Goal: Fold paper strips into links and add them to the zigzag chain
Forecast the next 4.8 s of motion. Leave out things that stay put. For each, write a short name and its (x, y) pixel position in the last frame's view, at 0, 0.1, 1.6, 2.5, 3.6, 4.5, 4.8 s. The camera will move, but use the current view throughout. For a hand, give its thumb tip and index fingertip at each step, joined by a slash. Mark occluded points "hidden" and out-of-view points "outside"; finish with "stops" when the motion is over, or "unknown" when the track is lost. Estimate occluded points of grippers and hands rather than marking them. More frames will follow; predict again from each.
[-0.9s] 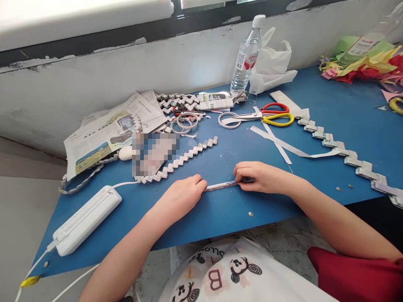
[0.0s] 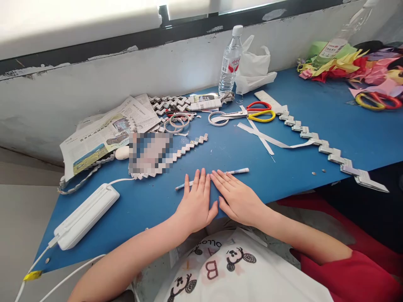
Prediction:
folded newspaper strip: (212, 178) (212, 178) (220, 175) (202, 167) (203, 164) (203, 166) (204, 168)
left hand: (217, 202)/(210, 177) (214, 202)/(206, 177) (214, 200)/(203, 177) (200, 167)/(198, 176) (199, 165)/(199, 170) (202, 169)/(200, 171) (202, 170)/(199, 171)
right hand: (220, 196)/(210, 178) (224, 196)/(214, 177) (253, 174)/(243, 168) (205, 169)/(206, 165) (205, 164)/(208, 165) (207, 166)/(205, 165) (208, 166)/(209, 166)

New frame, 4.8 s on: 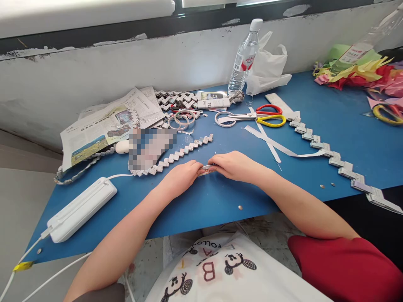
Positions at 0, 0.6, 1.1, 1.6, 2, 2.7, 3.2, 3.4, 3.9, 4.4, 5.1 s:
folded newspaper strip: (206, 169) (205, 175) (204, 177) (203, 174) (205, 174) (205, 175) (199, 176) (202, 175) stops
left hand: (204, 172)/(201, 172) (204, 176)/(200, 178) (201, 175)/(201, 178) (192, 175)/(192, 176) (186, 175)/(192, 176) (177, 180)/(189, 175) (177, 182)/(191, 176) (174, 183)/(190, 176) (171, 185)/(184, 178) (169, 188)/(181, 180) (211, 200)/(202, 176)
right hand: (211, 168)/(211, 168) (210, 173)/(211, 173) (209, 174)/(209, 175) (218, 169)/(215, 170) (225, 167)/(223, 171) (223, 169)/(223, 172) (205, 174)/(204, 175) (216, 171)/(212, 172) (234, 167)/(227, 168) (239, 170)/(229, 170) (212, 177)/(207, 172)

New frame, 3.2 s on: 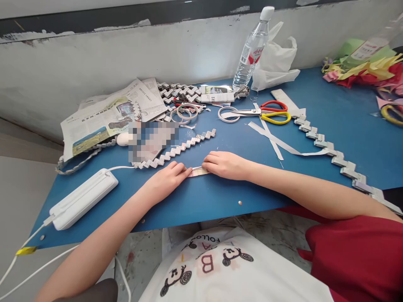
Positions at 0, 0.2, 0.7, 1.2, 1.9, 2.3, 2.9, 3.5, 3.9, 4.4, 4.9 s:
folded newspaper strip: (200, 171) (203, 170) (207, 169) (207, 170) (204, 171) (206, 170) (206, 170) (208, 169) (209, 168) (207, 169) (207, 171)
left hand: (178, 175)/(192, 171) (175, 176)/(191, 171) (172, 179)/(185, 172) (170, 182)/(182, 174) (212, 195)/(203, 170) (207, 189)/(204, 172) (195, 172)/(198, 171) (198, 174)/(199, 173) (203, 172)/(203, 171) (196, 168)/(201, 171) (189, 176)/(194, 172)
right hand: (206, 169)/(205, 170) (218, 167)/(213, 167) (236, 163)/(228, 164) (240, 166)/(231, 166) (213, 172)/(208, 168) (215, 174)/(210, 172) (212, 169)/(211, 169) (220, 170)/(216, 171) (220, 163)/(212, 162) (221, 164)/(218, 166) (225, 166)/(220, 169)

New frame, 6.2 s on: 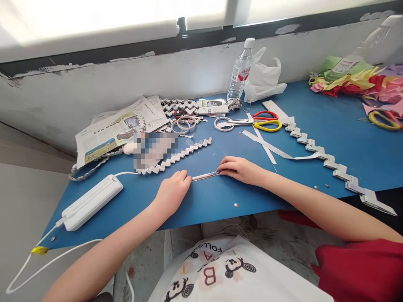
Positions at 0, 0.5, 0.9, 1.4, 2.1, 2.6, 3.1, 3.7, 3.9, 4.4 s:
folded newspaper strip: (205, 175) (206, 173) (205, 167) (203, 169) (189, 170) (197, 162) (201, 165) (204, 160) (204, 159) (205, 154)
short folded newspaper strip: hidden hidden hidden (234, 157) (223, 159) (215, 161) stops
left hand: (180, 183)/(186, 184) (198, 179)/(199, 180) (209, 171)/(202, 178) (207, 174)/(203, 180) (192, 152)/(201, 162) (205, 166)/(203, 170) (204, 169)/(204, 166) (205, 161)/(205, 166) (207, 161)/(207, 166) (198, 157)/(193, 169)
right hand: (221, 172)/(217, 174) (219, 170)/(217, 172) (217, 162)/(212, 165) (208, 170)/(208, 174) (212, 158)/(207, 160) (200, 163)/(198, 159) (199, 162)/(204, 161) (204, 155)/(208, 153) (203, 157)/(208, 156) (215, 143)/(220, 144)

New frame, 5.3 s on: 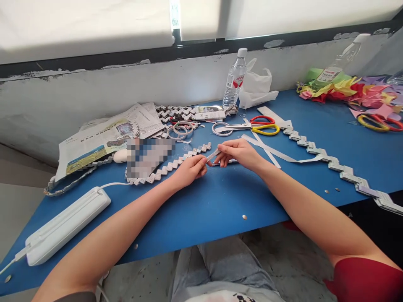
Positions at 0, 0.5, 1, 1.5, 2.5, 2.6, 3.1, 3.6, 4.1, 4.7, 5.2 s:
folded newspaper strip: (212, 156) (214, 168) (216, 176) (219, 178) (215, 164) (215, 165) (213, 161) (213, 161) (213, 163) (201, 154) (209, 151)
left hand: (211, 160)/(209, 170) (213, 171)/(203, 180) (220, 177)/(215, 189) (224, 178)/(219, 190) (212, 170)/(211, 175) (212, 169)/(211, 176) (209, 163)/(208, 175) (213, 163)/(210, 174) (214, 164)/(212, 175) (210, 159)/(209, 154) (210, 158)/(206, 167)
right hand: (215, 148)/(216, 158) (222, 164)/(218, 167) (220, 179)/(216, 175) (221, 184)/(219, 180) (215, 168)/(220, 166) (215, 168)/(221, 167) (216, 160)/(217, 163) (214, 159)/(221, 165) (212, 159)/(216, 165) (214, 151)/(218, 160) (215, 154)/(211, 154)

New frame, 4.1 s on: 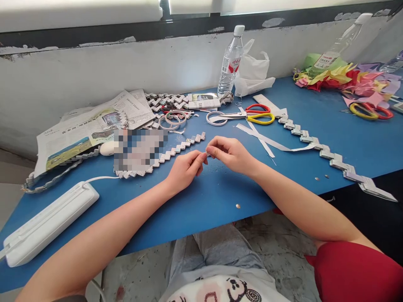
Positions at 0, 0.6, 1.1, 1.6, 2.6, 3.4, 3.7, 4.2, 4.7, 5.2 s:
folded newspaper strip: (207, 154) (194, 145) (201, 141) (208, 156) (207, 156) (209, 153) (209, 154) (207, 154) (206, 149) (206, 150)
left hand: (207, 155)/(205, 166) (203, 149)/(202, 145) (203, 149)/(199, 158) (211, 158)/(205, 165) (202, 160)/(208, 161) (204, 160)/(206, 155) (205, 160)/(208, 154) (206, 160)/(204, 153) (209, 158)/(203, 151) (201, 155)/(203, 149)
right hand: (205, 150)/(209, 155) (207, 141)/(212, 151) (209, 144)/(204, 145) (215, 149)/(208, 146) (211, 156)/(210, 159) (210, 156)/(209, 153) (211, 156)/(213, 156) (211, 156)/(215, 156) (217, 151)/(214, 154) (213, 153)/(215, 153)

